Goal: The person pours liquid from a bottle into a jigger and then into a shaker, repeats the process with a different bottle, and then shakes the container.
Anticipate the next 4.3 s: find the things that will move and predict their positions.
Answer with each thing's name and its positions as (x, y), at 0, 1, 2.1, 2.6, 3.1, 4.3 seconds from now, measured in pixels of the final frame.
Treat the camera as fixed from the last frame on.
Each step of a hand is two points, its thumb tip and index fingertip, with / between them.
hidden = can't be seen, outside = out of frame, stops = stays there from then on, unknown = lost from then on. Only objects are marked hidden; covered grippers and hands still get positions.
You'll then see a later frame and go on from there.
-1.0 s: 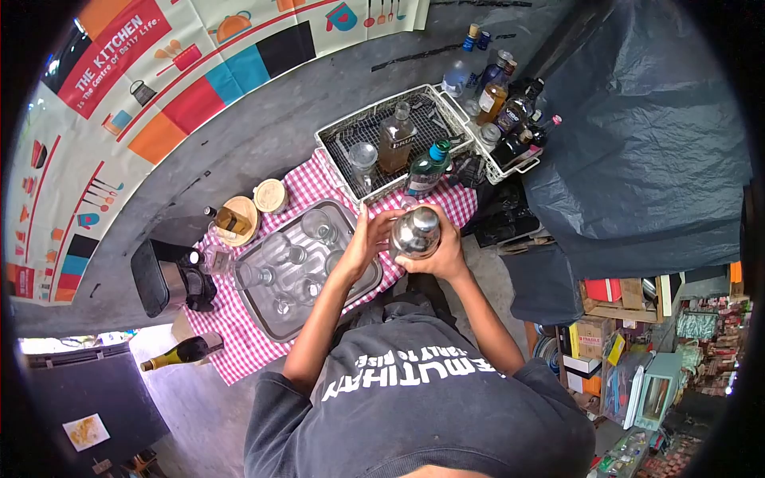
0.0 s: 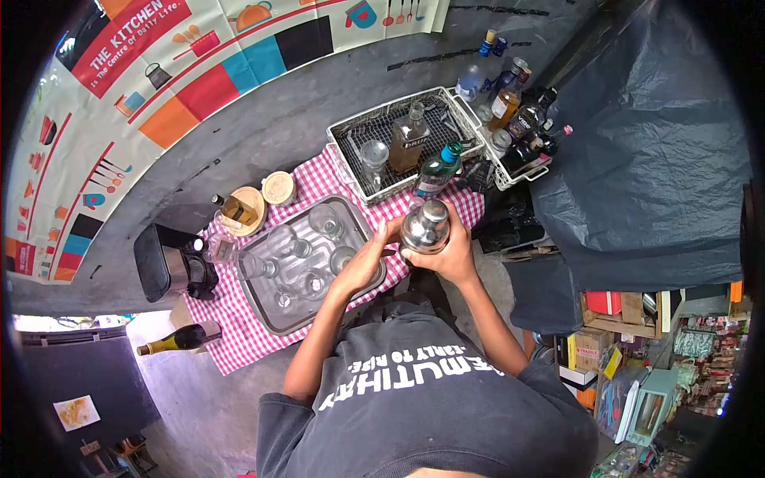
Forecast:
stainless steel cocktail shaker: (426, 228) (429, 233) (424, 233) (426, 230) (411, 243) (411, 215)
left hand: (381, 224)/(406, 217) (390, 220)/(415, 225) (388, 220)/(411, 224) (389, 220)/(412, 221) (405, 222)/(407, 214) (416, 254)/(403, 189)
right hand: (404, 258)/(428, 207) (409, 260)/(430, 204) (407, 264)/(425, 206) (409, 263)/(427, 206) (402, 241)/(414, 209) (408, 256)/(423, 191)

